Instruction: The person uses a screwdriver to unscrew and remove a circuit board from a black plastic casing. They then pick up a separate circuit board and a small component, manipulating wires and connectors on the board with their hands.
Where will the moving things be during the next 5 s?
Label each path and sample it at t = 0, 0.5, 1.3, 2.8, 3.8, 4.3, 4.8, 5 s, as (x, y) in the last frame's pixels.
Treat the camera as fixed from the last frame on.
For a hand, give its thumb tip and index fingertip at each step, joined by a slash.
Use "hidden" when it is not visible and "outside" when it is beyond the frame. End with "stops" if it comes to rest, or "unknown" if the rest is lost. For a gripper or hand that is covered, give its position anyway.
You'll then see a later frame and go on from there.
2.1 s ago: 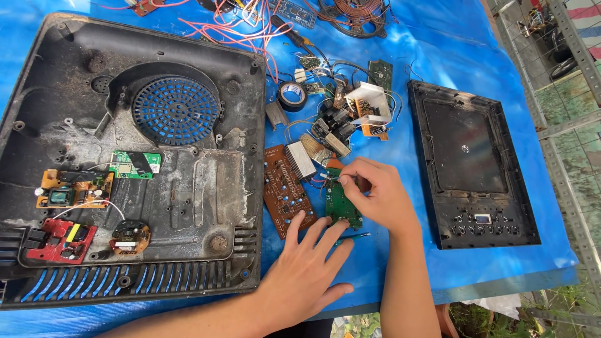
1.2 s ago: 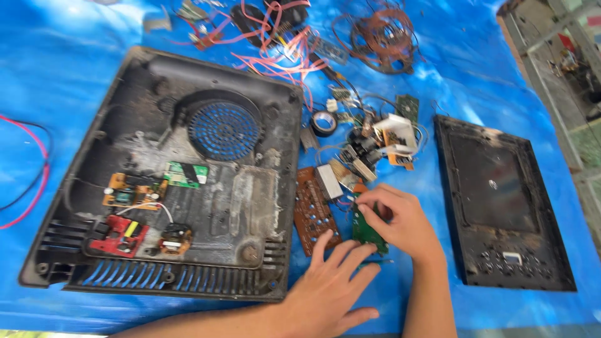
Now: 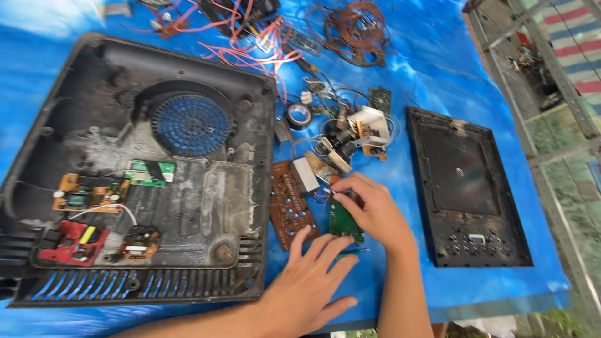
left hand: (354, 300)/(353, 263) (356, 301)/(352, 264) (355, 303)/(353, 267) (357, 305)/(364, 273) (335, 195)/(339, 184) (331, 193)/(332, 190) (328, 195)/(327, 196) (323, 194)/(324, 196)
right hand: (337, 194)/(332, 193) (337, 196)/(336, 196) (351, 188)/(342, 187) (341, 198)/(336, 201) (346, 203)/(343, 191) (343, 201)/(351, 207) (341, 208)/(353, 209) (342, 206)/(352, 207)

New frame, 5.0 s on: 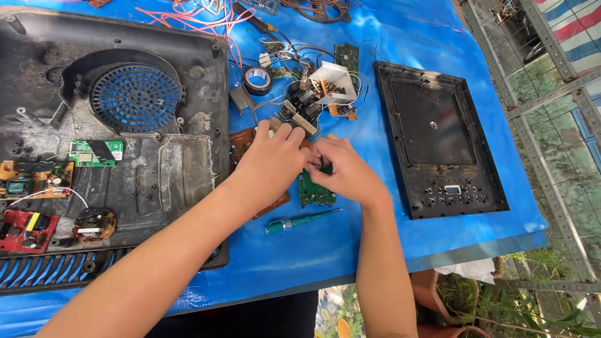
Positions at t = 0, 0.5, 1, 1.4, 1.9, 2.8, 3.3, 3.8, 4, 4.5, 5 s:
left hand: (289, 158)/(290, 159) (281, 160)/(288, 160) (287, 155)/(290, 156) (288, 155)/(290, 154) (289, 152)/(291, 153) (293, 154)/(292, 153) (294, 151)/(292, 151) (301, 168)/(290, 150) (297, 165)/(290, 160) (295, 161)/(293, 161) (294, 161)/(293, 161)
right hand: (310, 168)/(319, 168) (308, 167)/(311, 167) (303, 166)/(306, 170) (304, 165)/(302, 165) (304, 163)/(304, 163) (304, 155)/(313, 167) (303, 159)/(309, 163) (303, 158)/(306, 163) (304, 158)/(307, 163) (307, 155)/(317, 163) (306, 151)/(314, 159)

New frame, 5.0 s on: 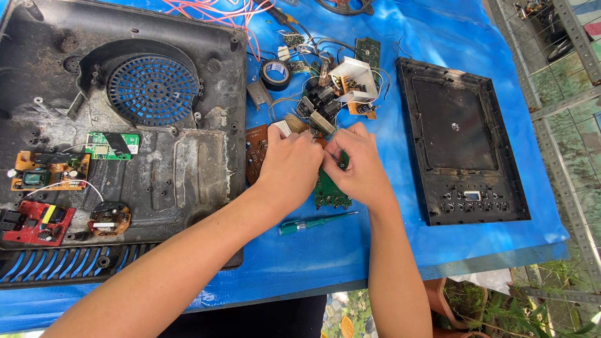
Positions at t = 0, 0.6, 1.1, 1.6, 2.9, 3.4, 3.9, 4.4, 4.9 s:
left hand: (309, 162)/(309, 162) (305, 162)/(306, 164) (310, 160)/(306, 163) (318, 157)/(307, 163) (301, 169)/(303, 168) (299, 170)/(303, 170) (298, 163)/(299, 163) stops
right hand: (323, 153)/(332, 162) (323, 154)/(325, 155) (325, 155)/(332, 163) (323, 148)/(341, 163) (321, 161)/(316, 157) (322, 164)/(322, 167) (320, 156)/(326, 170) (319, 159)/(332, 174) (323, 159)/(334, 174)

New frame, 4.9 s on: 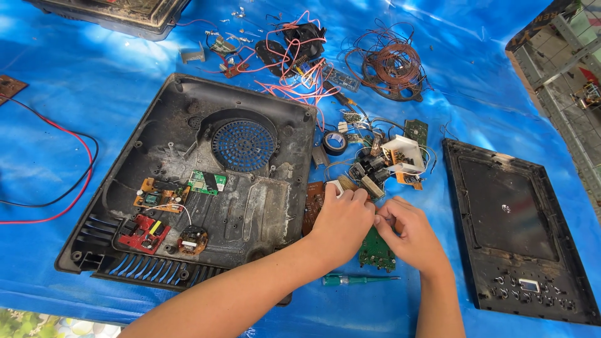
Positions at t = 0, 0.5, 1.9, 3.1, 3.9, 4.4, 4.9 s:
right hand: (375, 216)/(384, 231) (373, 221)/(373, 221) (376, 218)/(383, 229) (377, 210)/(375, 216) (379, 207)/(379, 218) (382, 207)/(388, 224) (381, 205)/(383, 222)

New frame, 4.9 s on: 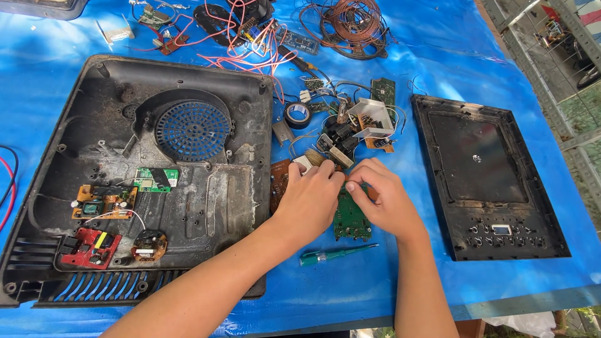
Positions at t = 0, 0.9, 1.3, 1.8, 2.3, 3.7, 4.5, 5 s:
right hand: (347, 179)/(351, 195) (350, 181)/(346, 183) (349, 182)/(351, 196) (348, 186)/(348, 193) stops

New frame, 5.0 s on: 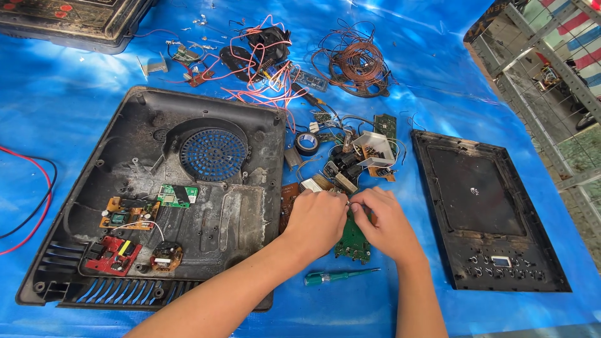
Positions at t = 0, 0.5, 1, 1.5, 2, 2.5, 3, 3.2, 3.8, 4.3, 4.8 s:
thin wires with small connector: (349, 205) hidden hidden hidden hidden hidden hidden hidden hidden hidden (365, 202)
left hand: (341, 206)/(335, 213) (347, 201)/(343, 204) (376, 220)/(345, 210) (380, 225)/(346, 216) (378, 223)/(346, 219) (379, 221)/(348, 220) (378, 219)/(347, 220) (378, 219)/(347, 219) (378, 215)/(347, 219) (379, 215)/(345, 220) (359, 198)/(354, 210)
right hand: (352, 203)/(351, 213) (357, 203)/(368, 222) (359, 200)/(369, 220) (365, 200)/(379, 222) (366, 199)/(374, 221) (367, 198)/(373, 220) (367, 197)/(372, 220) (367, 196)/(371, 219) (368, 198)/(373, 220) (367, 198)/(372, 219) (374, 198)/(384, 220)

